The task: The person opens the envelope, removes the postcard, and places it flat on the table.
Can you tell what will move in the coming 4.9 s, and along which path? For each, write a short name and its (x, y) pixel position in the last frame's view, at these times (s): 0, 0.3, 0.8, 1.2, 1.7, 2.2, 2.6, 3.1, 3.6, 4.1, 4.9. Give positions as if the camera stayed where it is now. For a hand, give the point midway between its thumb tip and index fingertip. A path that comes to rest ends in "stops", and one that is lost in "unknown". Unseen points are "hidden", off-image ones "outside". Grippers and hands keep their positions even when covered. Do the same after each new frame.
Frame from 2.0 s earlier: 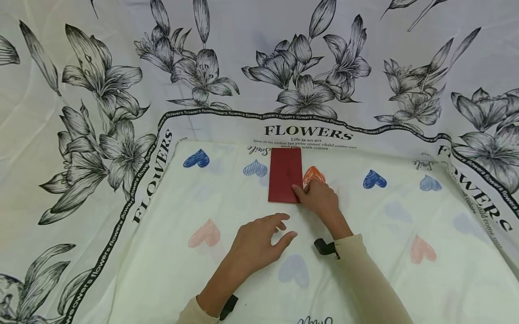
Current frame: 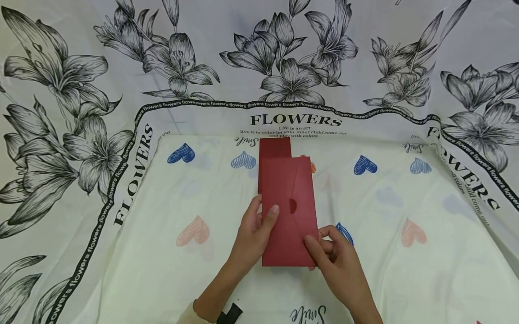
red envelope: (289, 212) (290, 214) (299, 219) (298, 222) (298, 219) (300, 218) (303, 218) (314, 220) (315, 220) (310, 220) (295, 217)
green postcard with white text: hidden hidden hidden hidden hidden hidden hidden hidden hidden (337, 212) (325, 223)
left hand: (272, 203) (276, 206) (288, 217) (289, 217) (285, 217) (285, 217) (288, 220) (297, 227) (296, 227) (292, 224) (278, 219)
right hand: (303, 241) (310, 233) (308, 225) (310, 226) (331, 229) (341, 234) (337, 233) (329, 231) (323, 235) (321, 235) (333, 229)

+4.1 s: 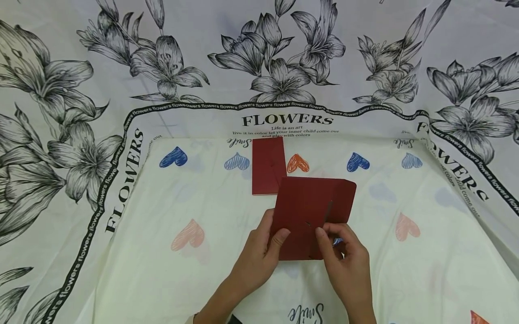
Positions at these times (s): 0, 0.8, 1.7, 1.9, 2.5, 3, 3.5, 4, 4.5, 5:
red envelope: (302, 219) (287, 217) (248, 205) (249, 206) (250, 207) (251, 208) (252, 211) (257, 211) (267, 220) (275, 222)
green postcard with white text: (328, 211) (317, 221) (332, 195) (325, 190) (319, 186) (317, 186) (315, 186) stops
left hand: (285, 223) (270, 219) (231, 209) (232, 210) (233, 211) (235, 211) (237, 214) (242, 215) (251, 218) (263, 224)
right hand: (314, 233) (326, 227) (350, 197) (342, 190) (331, 185) (329, 185) (330, 182) (313, 193) (297, 216) (285, 222)

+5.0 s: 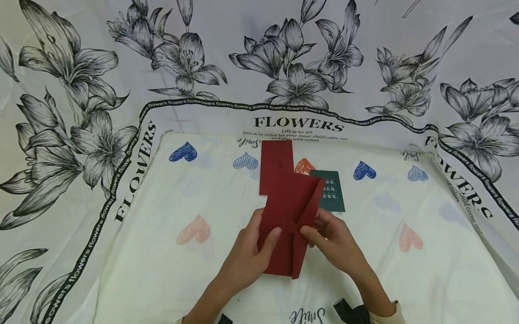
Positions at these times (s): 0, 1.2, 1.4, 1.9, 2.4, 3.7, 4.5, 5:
red envelope: (287, 223) (293, 227) (294, 228) (291, 228) (280, 229) (216, 229) stops
left hand: (276, 224) (278, 220) (278, 220) (278, 223) (270, 225) (204, 221) (202, 221) (209, 225)
right hand: (296, 224) (297, 231) (297, 231) (293, 232) (283, 230) (290, 236) (289, 236) (291, 207)

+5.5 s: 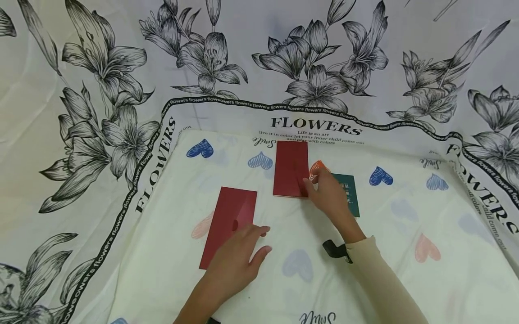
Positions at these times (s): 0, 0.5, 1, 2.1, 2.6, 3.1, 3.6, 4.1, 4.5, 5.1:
red envelope: (291, 168) (292, 169) (297, 170) (315, 190) (328, 215) (329, 228) (330, 233) (334, 235) stops
left hand: (263, 242) (267, 243) (269, 246) (279, 229) (291, 220) (293, 217) (294, 218) (298, 223) (303, 227) (300, 223)
right hand: (304, 177) (302, 182) (307, 181) (326, 206) (329, 235) (324, 253) (322, 260) (322, 249) (324, 249) (337, 247)

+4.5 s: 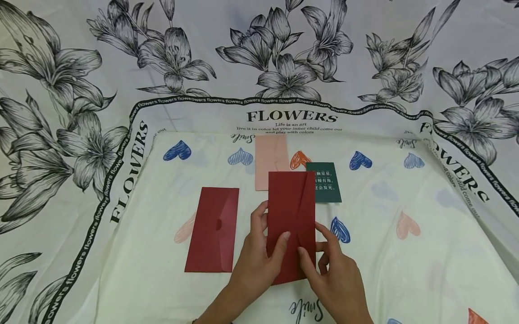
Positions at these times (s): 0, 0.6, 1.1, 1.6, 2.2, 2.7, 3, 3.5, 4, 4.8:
red envelope: (291, 227) (289, 225) (289, 223) (295, 225) (299, 227) (299, 226) (299, 227) (296, 225) (291, 224) (283, 219)
green postcard with white text: hidden hidden (309, 214) (316, 221) (321, 226) (322, 226) (323, 230) (322, 235) (326, 233) (351, 228)
left hand: (278, 219) (275, 216) (272, 214) (279, 218) (283, 223) (283, 225) (284, 224) (282, 221) (278, 221) (267, 216)
right hand: (303, 239) (315, 236) (335, 233) (327, 235) (317, 236) (313, 240) (317, 240) (328, 235) (341, 231) (371, 223)

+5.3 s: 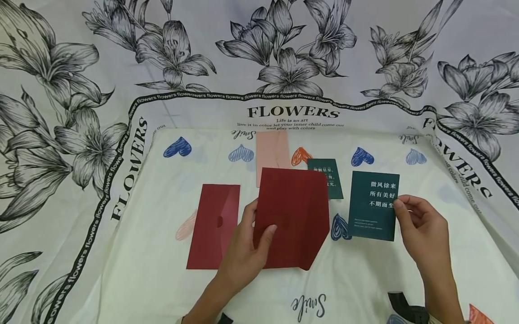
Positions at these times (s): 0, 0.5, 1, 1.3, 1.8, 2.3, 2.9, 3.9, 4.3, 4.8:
red envelope: (285, 218) (285, 218) (283, 217) (283, 218) (284, 218) (283, 219) (284, 220) (289, 226) (290, 229) (292, 230)
green postcard with white text: (373, 206) (374, 189) (367, 181) (363, 181) stops
right hand: (394, 201) (392, 183) (381, 174) (376, 175) (373, 176) (375, 176) (340, 198) (303, 227) (304, 233) (305, 231)

